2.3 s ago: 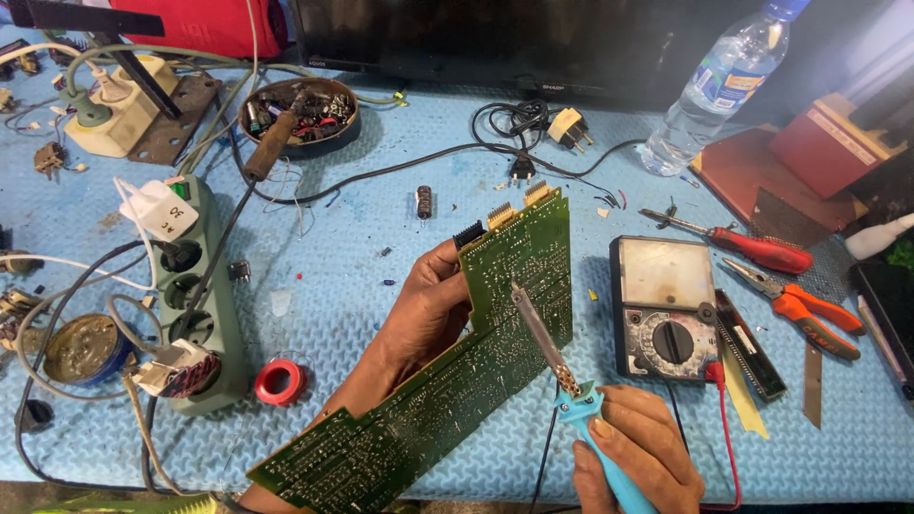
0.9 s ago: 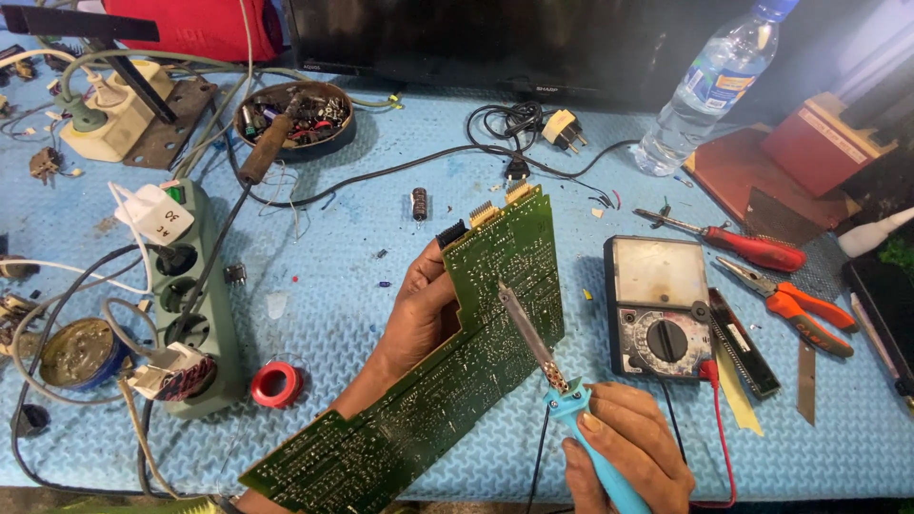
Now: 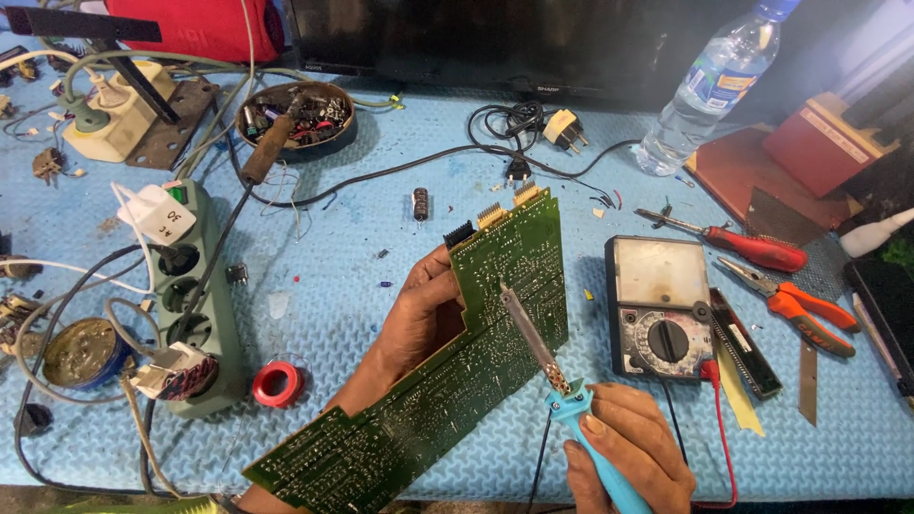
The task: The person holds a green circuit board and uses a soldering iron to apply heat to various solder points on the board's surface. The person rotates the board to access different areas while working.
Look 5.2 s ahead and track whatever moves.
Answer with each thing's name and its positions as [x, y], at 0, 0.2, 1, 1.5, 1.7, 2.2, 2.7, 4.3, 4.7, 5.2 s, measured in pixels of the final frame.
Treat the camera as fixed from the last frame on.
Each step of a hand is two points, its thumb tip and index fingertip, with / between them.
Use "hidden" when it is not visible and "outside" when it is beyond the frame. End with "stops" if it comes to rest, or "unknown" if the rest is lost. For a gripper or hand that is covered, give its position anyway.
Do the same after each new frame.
green circuit board: [446, 368] [446, 369] [436, 365] [436, 365] [435, 366] [454, 370] [508, 394] [528, 414] [527, 417] [466, 369]
blue-handled soldering iron: [571, 405] [569, 405] [584, 401] [581, 400] [581, 398] [644, 373] [680, 367] hidden [684, 385] [668, 417]
left hand: [480, 278]/[480, 268] [480, 275]/[482, 258] [458, 249]/[464, 233] [443, 261]/[447, 244] [449, 258]/[454, 234] [473, 293]/[488, 276] [527, 361]/[541, 334] [539, 395]/[560, 358] [543, 387]/[560, 366] [499, 298]/[503, 301]
right hand: [571, 452]/[585, 424] [570, 450]/[584, 424] [583, 446]/[601, 421] [581, 443]/[598, 418] [581, 443]/[598, 417] [631, 414]/[639, 376] [631, 413]/[675, 390] unknown

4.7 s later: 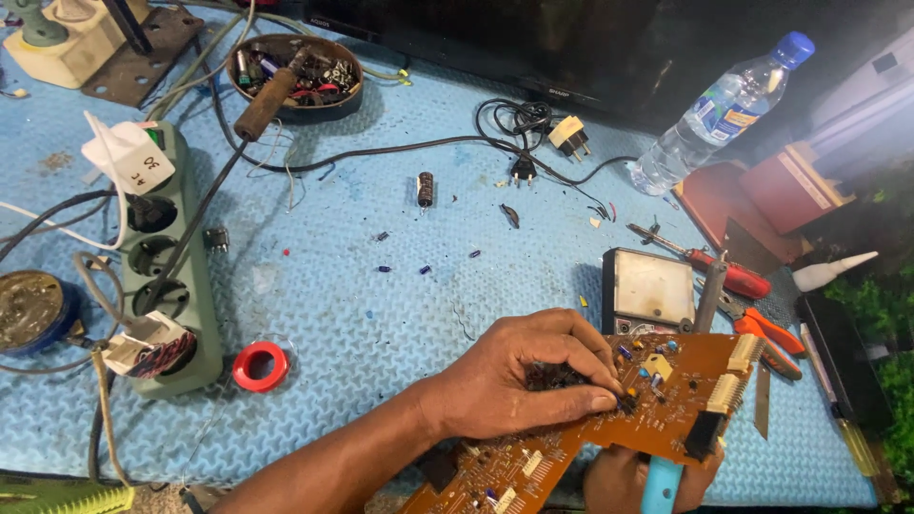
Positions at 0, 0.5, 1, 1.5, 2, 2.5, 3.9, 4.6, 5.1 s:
green circuit board: [578, 428] [500, 372] [481, 369] stops
blue-handled soldering iron: [685, 400] [659, 427] [562, 431] [581, 440] [572, 436] stops
left hand: [596, 399]/[617, 379] [542, 302]/[543, 306] [519, 287]/[521, 287] stops
right hand: [645, 422]/[694, 430] [683, 448]/[637, 412] [587, 459]/[591, 428] [582, 480]/[601, 460] [575, 483]/[592, 462] [565, 479]/[586, 462] stops

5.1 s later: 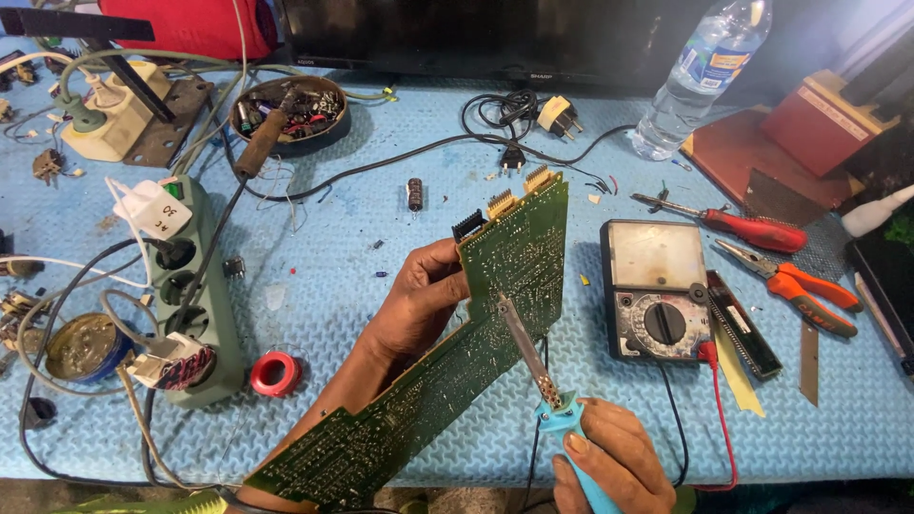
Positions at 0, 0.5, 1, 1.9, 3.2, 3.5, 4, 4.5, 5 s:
green circuit board: [448, 358] [447, 359] [447, 358] [449, 358] [451, 360] [451, 360] [424, 353] [421, 351] [427, 357]
blue-handled soldering iron: [560, 415] [560, 416] [559, 415] [560, 416] [563, 418] [564, 418] [566, 420] [566, 420] [590, 419]
left hand: [484, 277]/[486, 282] [484, 279]/[486, 280] [480, 284]/[492, 270] [480, 288]/[479, 280] [481, 277]/[480, 286] [478, 271]/[486, 275] [461, 245]/[465, 245] [443, 255]/[451, 221] [466, 257]/[479, 248]
right hand: [559, 463]/[572, 442] [559, 462]/[571, 441] [559, 461]/[570, 440] [559, 460]/[572, 441] [564, 466]/[576, 444] [565, 463]/[577, 441] [569, 466]/[581, 443] [569, 468]/[582, 445] [582, 466]/[603, 443]

